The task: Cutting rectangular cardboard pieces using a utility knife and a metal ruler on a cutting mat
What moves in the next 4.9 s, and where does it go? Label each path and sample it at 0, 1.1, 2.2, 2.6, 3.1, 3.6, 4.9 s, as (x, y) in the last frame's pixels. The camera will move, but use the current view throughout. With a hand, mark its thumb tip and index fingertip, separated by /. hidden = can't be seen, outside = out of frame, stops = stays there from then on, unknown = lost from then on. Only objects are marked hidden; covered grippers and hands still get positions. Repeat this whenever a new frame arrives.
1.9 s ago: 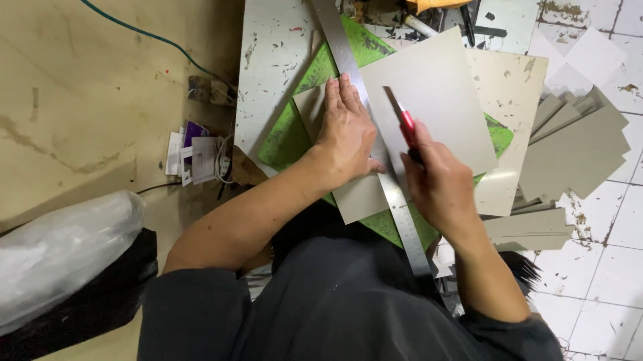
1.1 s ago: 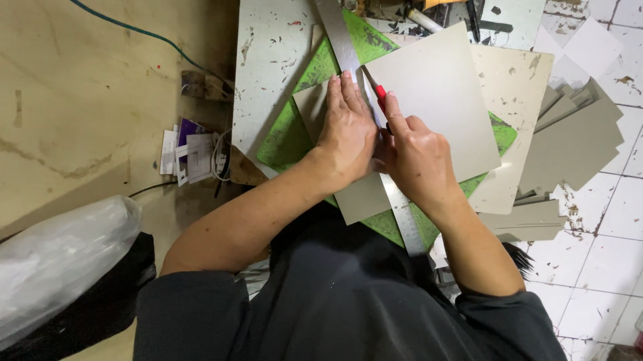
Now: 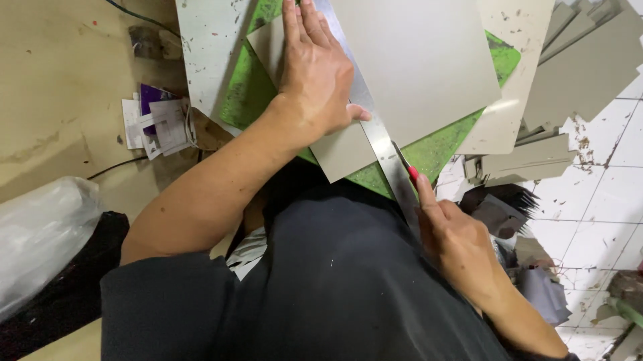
red utility knife: (415, 178) (358, 29) (405, 157) (419, 191) (407, 84) (351, 26) (447, 143)
long metal ruler: (360, 95) (345, 70) (361, 97) (360, 97) (356, 88) (346, 73) (363, 102)
left hand: (371, 118)/(324, 19) (364, 118)/(327, 19) (371, 119)/(324, 21) (370, 119)/(324, 20) (370, 121)/(329, 30) (366, 120)/(333, 24) (370, 121)/(328, 35)
right hand: (427, 223)/(421, 178) (374, 73)/(363, 20) (416, 194)/(407, 154) (430, 236)/(425, 190) (414, 128)/(410, 75) (367, 68)/(356, 15) (446, 180)/(454, 135)

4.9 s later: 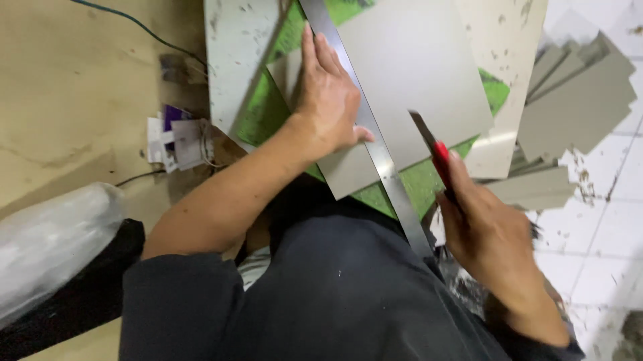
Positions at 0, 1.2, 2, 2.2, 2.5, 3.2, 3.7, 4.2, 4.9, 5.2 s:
red utility knife: (443, 160) (387, 137) (449, 201) (455, 105) (431, 74) (411, 65) (363, 63) (355, 57) (413, 199) (422, 207)
long metal ruler: (368, 125) (364, 116) (366, 126) (365, 121) (361, 119) (361, 116) (355, 101) (357, 100) (365, 121) (365, 123)
left hand: (374, 142)/(338, 67) (371, 144)/(339, 62) (374, 144)/(338, 69) (374, 143)/(336, 69) (372, 143)/(336, 65) (371, 142)/(339, 61) (366, 134)/(339, 56) (376, 143)/(352, 65) (373, 141)/(334, 54) (372, 142)/(336, 58)
right hand: (442, 194)/(449, 153) (404, 175)/(389, 130) (449, 236)/(444, 192) (414, 146)/(460, 93) (387, 120)/(442, 58) (383, 111)/(420, 54) (376, 103)/(369, 55) (372, 93)/(357, 50) (423, 241)/(416, 195) (434, 250)/(427, 202)

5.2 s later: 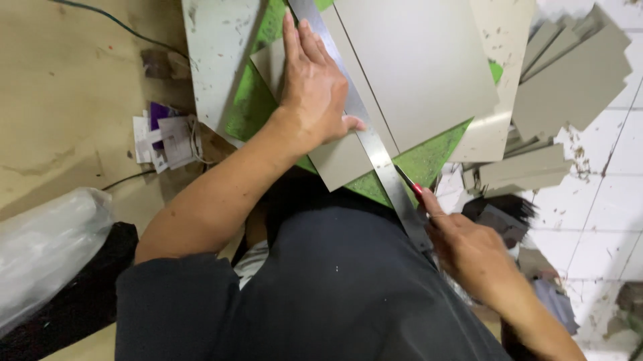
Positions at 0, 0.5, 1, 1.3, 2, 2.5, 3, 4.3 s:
red utility knife: (419, 194) (354, 52) (346, 50) (397, 156) (384, 79) (341, 41) (405, 177) (369, 101)
long metal ruler: (358, 110) (347, 90) (348, 93) (357, 109) (355, 99) (348, 90) (357, 108) (354, 103)
left hand: (365, 130)/(324, 43) (364, 129)/(328, 46) (357, 128)/(328, 46) (370, 129)/(323, 41) (370, 133)/(325, 51) (368, 131)/(335, 58) (367, 129)/(321, 41) (363, 132)/(327, 51)
right hand: (432, 236)/(424, 188) (370, 92)/(357, 43) (367, 90)/(348, 43) (411, 197)/(401, 153) (393, 120)/(384, 69) (362, 78)/(342, 34) (416, 220)/(406, 174) (381, 140)/(371, 95)

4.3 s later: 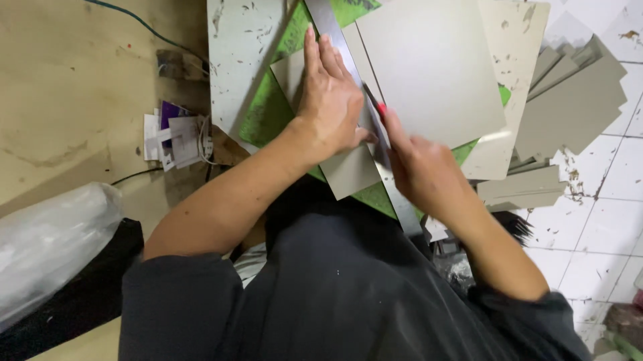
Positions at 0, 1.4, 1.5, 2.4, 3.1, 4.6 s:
red utility knife: (384, 114) (363, 63) (379, 99) (444, 179) (363, 62) (357, 54)
left hand: (373, 143)/(343, 63) (374, 146)/(346, 61) (368, 136)/(344, 71) (379, 145)/(342, 71) (373, 146)/(345, 63) (374, 146)/(346, 81)
right hand: (393, 153)/(386, 109) (381, 100)/(363, 56) (391, 138)/(378, 92) (449, 220)/(451, 171) (374, 99)/(362, 58) (376, 94)/(356, 53)

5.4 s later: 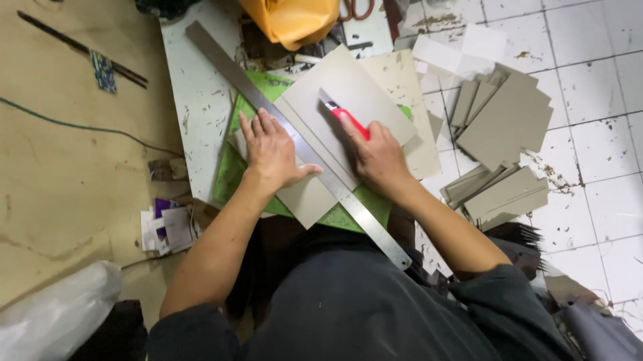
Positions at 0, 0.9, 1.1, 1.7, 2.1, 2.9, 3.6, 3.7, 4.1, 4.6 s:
red utility knife: (347, 118) (340, 123) (343, 125) (346, 129) (346, 129) (346, 129) (334, 122) (337, 125) (373, 215) (407, 195)
long metal ruler: (301, 148) (305, 154) (305, 154) (305, 154) (305, 154) (305, 154) (305, 154) (305, 154) (312, 157) (339, 129)
left hand: (320, 174)/(272, 118) (341, 165)/(332, 135) (343, 166)/(339, 144) (355, 184)/(355, 169) (353, 180)/(351, 161) (336, 152)/(331, 129) (304, 132)/(287, 110) (294, 131)/(274, 108) (259, 145)/(230, 128) (265, 143)/(235, 129)
right hand: (356, 145)/(342, 117) (348, 165)/(345, 136) (355, 180)/(354, 154) (374, 217)/(375, 201) (373, 220)/(372, 204) (370, 185)/(369, 166) (340, 150)/(344, 120) (348, 149)/(347, 122) (367, 244)/(386, 220) (398, 212)/(415, 201)

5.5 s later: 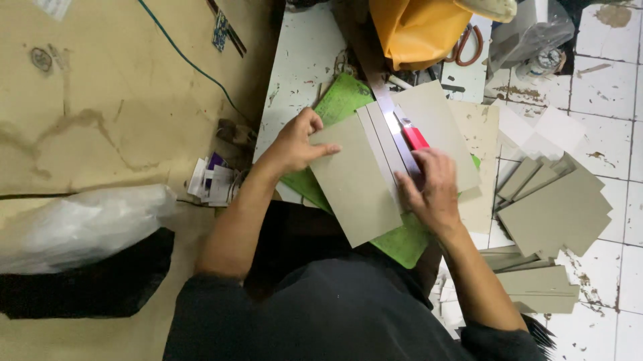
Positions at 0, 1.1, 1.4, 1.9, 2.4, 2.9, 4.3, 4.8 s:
red utility knife: (414, 138) (426, 148) stops
long metal ruler: (399, 135) (408, 155) stops
stack of narrow grey cardboard rectangles: (355, 180) (358, 166) (353, 169) (357, 166) (384, 182) (386, 190) (455, 213) (468, 216)
left hand: (337, 150)/(319, 127) (323, 175)/(310, 144) (318, 178)/(307, 149) (323, 179)/(312, 153) (353, 171)/(357, 161) (420, 203)/(378, 153) (444, 203)/(428, 172) (465, 220)/(446, 173)
right hand: (397, 174)/(413, 154) (375, 173)/(370, 155) (371, 178)/(367, 161) (381, 177)/(376, 163) (403, 189)/(408, 166) (382, 218)/(394, 182) (477, 216)/(497, 193) (475, 235)/(493, 212)

